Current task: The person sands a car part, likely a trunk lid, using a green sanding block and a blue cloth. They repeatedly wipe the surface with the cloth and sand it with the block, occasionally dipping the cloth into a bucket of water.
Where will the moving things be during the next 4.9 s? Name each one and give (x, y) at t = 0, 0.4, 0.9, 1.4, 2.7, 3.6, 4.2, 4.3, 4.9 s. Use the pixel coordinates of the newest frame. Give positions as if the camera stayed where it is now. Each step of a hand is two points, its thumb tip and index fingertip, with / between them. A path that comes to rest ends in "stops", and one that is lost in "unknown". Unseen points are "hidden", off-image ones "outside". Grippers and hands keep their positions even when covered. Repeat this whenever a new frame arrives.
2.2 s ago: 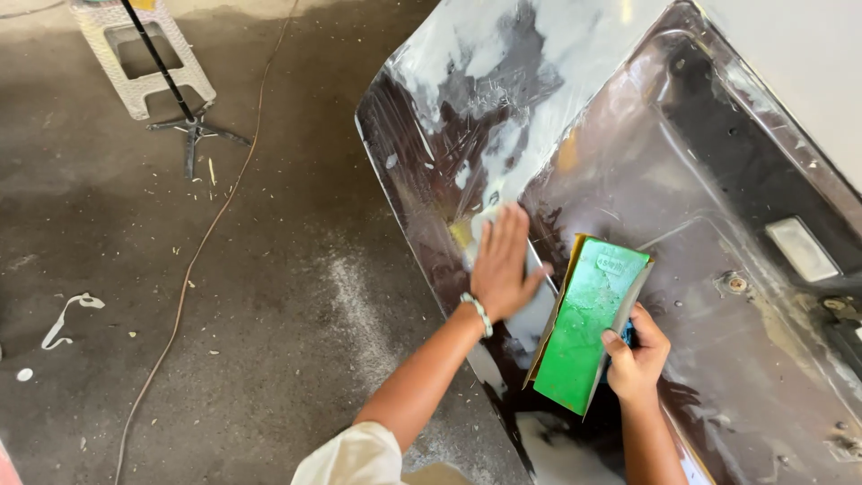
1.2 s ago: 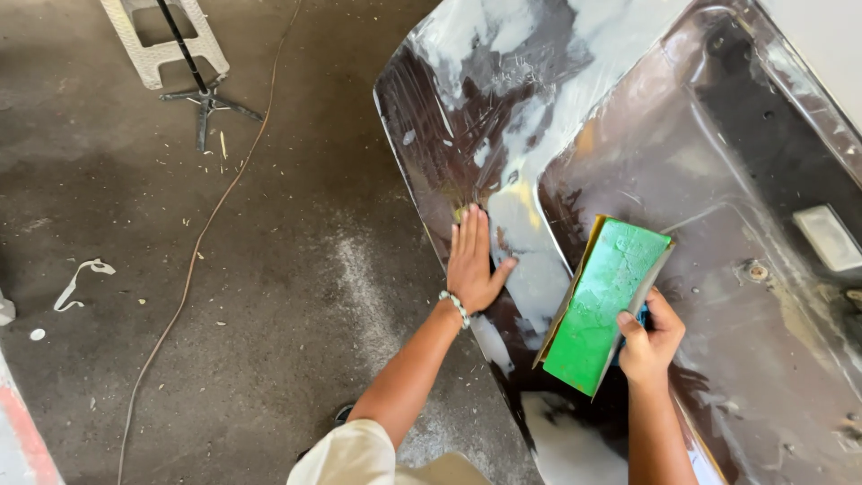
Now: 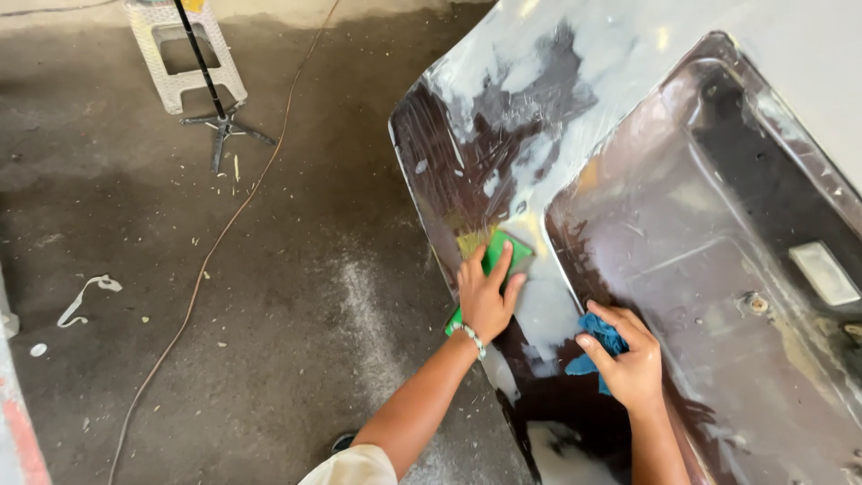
green sanding block with sandpaper: (489, 280) (487, 278) (475, 277) (478, 269) (487, 276) (484, 294) (475, 298) (461, 261) (457, 263)
left hand: (522, 278)/(510, 245) (516, 272)/(501, 240) (505, 265)/(487, 236) (507, 254)/(489, 225) (515, 257)/(496, 229) (504, 274)/(484, 247) (496, 276)/(475, 250) (478, 226)/(457, 205) (474, 231)/(451, 208)
right hand: (579, 337)/(591, 304) (586, 331)/(593, 301) (588, 330)/(596, 301) (592, 330)/(599, 302) (599, 324)/(604, 297) stops

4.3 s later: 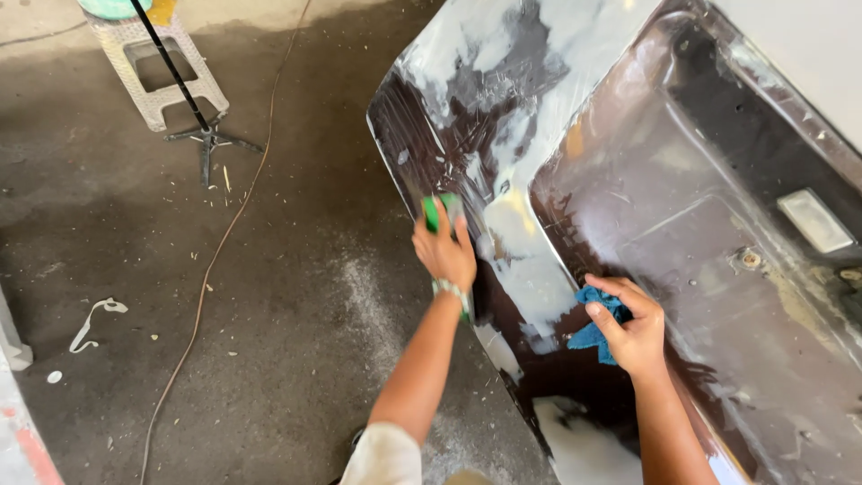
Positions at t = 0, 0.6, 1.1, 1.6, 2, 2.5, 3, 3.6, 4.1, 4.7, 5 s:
green sanding block with sandpaper: (448, 253) (445, 256) (459, 263) (483, 275) (463, 236) (458, 316) (424, 355) (474, 440) outside (557, 467) (499, 384)
blue cloth: (597, 323) (599, 320) (599, 317) (599, 315) (595, 313) (572, 317) (512, 180) (585, 373) outside (576, 397) (492, 243)
left hand: (462, 216)/(438, 197) (458, 222)/(433, 202) (475, 236)/(450, 215) (502, 256)/(478, 228) (481, 207)/(457, 181) (479, 287)/(457, 262) (415, 313)/(395, 296) (461, 390)/(457, 373) (549, 481)/(540, 466) (553, 424)/(514, 393) (485, 341)/(458, 321)
right hand: (588, 304)/(591, 278) (588, 302)/(592, 276) (590, 299)/(594, 273) (589, 295)/(594, 270) (585, 296)/(590, 269) (544, 307)/(554, 305) (477, 179)/(486, 173) (551, 394)/(531, 355) outside (566, 423)/(552, 378) (484, 251)/(481, 207)

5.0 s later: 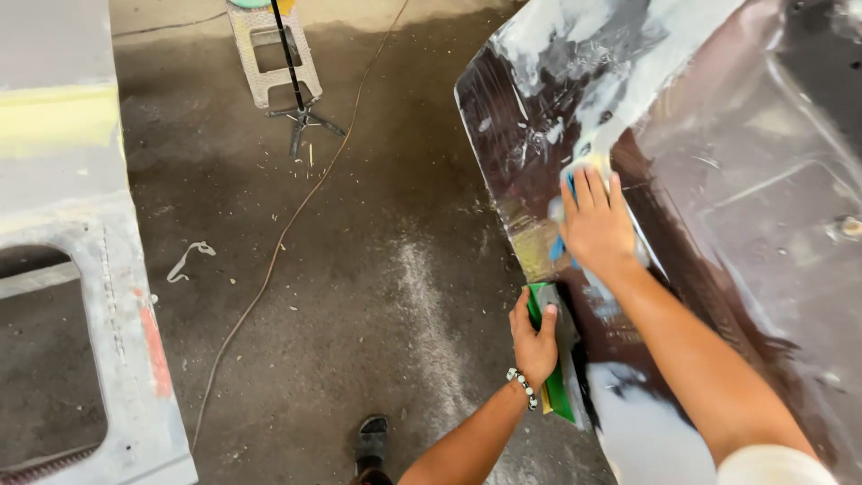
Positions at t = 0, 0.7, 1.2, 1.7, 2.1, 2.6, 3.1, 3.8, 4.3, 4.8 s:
green sanding block with sandpaper: (559, 353) (535, 394) outside (539, 462) (478, 405) (494, 359) (511, 404) outside outside outside
blue cloth: (572, 216) (551, 318) outside (562, 467) (497, 393) (518, 306) (566, 386) outside outside outside
left hand: (551, 308)/(525, 289) (515, 342)/(515, 336) (558, 450)/(563, 452) (527, 386)/(541, 399) (480, 345)/(493, 362) (524, 321)/(515, 333) (548, 385)/(549, 398) outside outside outside
right hand: (563, 222)/(567, 179) (552, 329)/(532, 304) outside (543, 464)/(545, 441) (487, 389)/(487, 375) (524, 282)/(508, 303) (554, 392)/(570, 372) outside outside outside

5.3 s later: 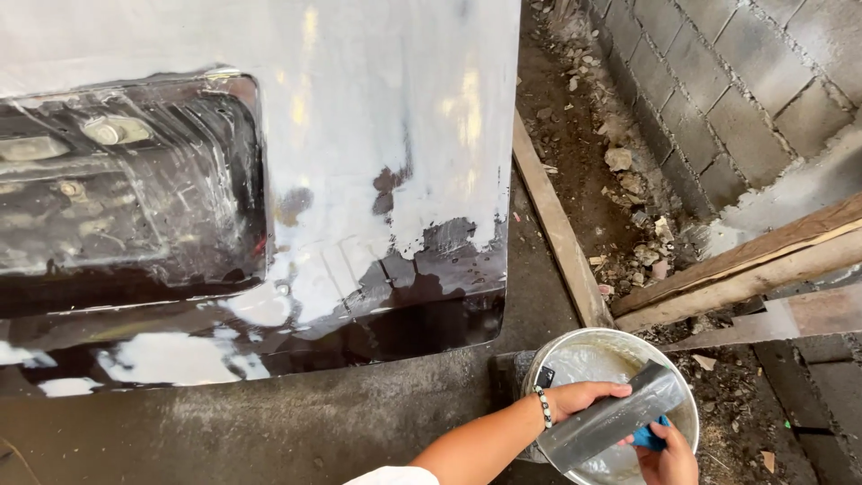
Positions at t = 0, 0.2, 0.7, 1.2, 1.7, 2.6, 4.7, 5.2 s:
green sanding block with sandpaper: (613, 418) (620, 417) (641, 408) (650, 407) (591, 399) (620, 420) hidden hidden
blue cloth: (651, 435) (655, 437) (653, 429) (652, 421) (622, 389) (590, 385) (660, 449) (640, 436)
left hand: (625, 388)/(639, 418) (635, 392)/(646, 421) (666, 393)/(644, 386) (675, 390)/(663, 400) (603, 368)/(578, 354) (577, 349)/(617, 375) (662, 458)/(657, 453) (648, 448)/(639, 436)
right hand: (654, 421)/(639, 406) (662, 421)/(649, 408) (685, 404)/(652, 390) (677, 396)/(646, 379) (651, 378)/(647, 354) (639, 404)/(609, 398) unknown

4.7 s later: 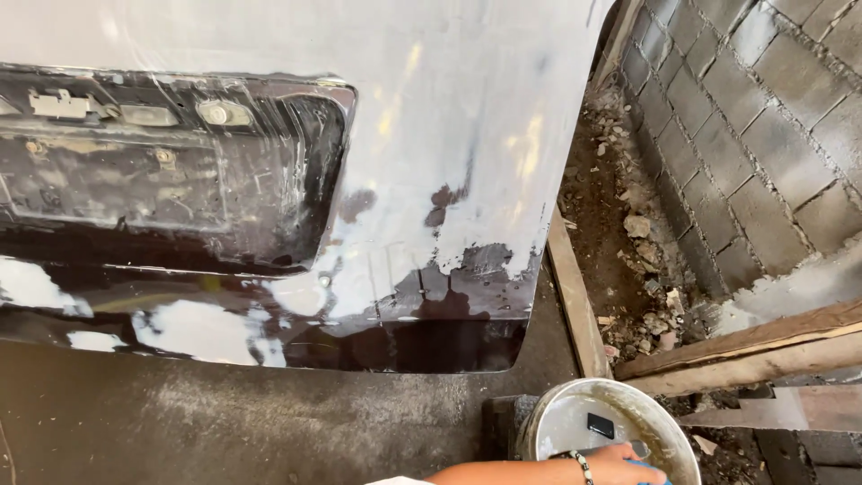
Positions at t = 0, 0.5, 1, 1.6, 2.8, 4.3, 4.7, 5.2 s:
green sanding block with sandpaper: hidden hidden hidden (503, 121) (428, 258) (399, 102) stops
blue cloth: (646, 469) (625, 444) (439, 75) (361, 287) (391, 29) (330, 245) stops
left hand: (647, 478)/(643, 473) (631, 456)/(624, 446) (447, 102)/(449, 54) (363, 299)/(369, 269) (397, 60)/(410, 13) (338, 262)/(334, 215) (337, 260)/(332, 213) (335, 259)/(323, 208)

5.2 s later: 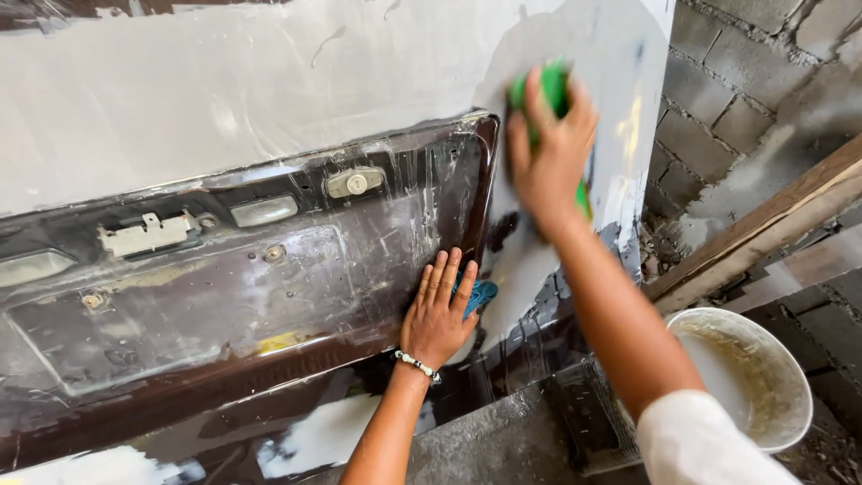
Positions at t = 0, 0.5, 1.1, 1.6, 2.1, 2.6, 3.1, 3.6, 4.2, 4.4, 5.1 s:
green sanding block with sandpaper: (550, 143) (526, 219) (523, 258) (514, 284) (531, 306) (465, 372) (445, 392) (478, 364) (459, 363) (459, 357) (461, 365)
blue cloth: (474, 292) (472, 299) (459, 302) (454, 294) (458, 295) (443, 309) (438, 320) (437, 319) (435, 315) (434, 311) (428, 307)
left hand: (476, 311)/(471, 262) (473, 313)/(468, 264) (460, 309)/(455, 278) (450, 299)/(441, 271) (457, 303)/(455, 274) (441, 337)/(453, 299) (436, 329)/(444, 304) (435, 333)/(449, 310) (436, 319)/(436, 296) (434, 317)/(433, 293) (430, 313)/(427, 292)
right hand: (512, 127)/(525, 83) (497, 187)/(504, 149) (490, 235)/(502, 201) (496, 257)/(516, 228) (508, 281)/(534, 254) (456, 346)/(482, 323) (456, 349)/(485, 333) (475, 332)/(504, 317) (462, 324)/(487, 305) (449, 326)/(473, 305) (443, 327)/(460, 302)

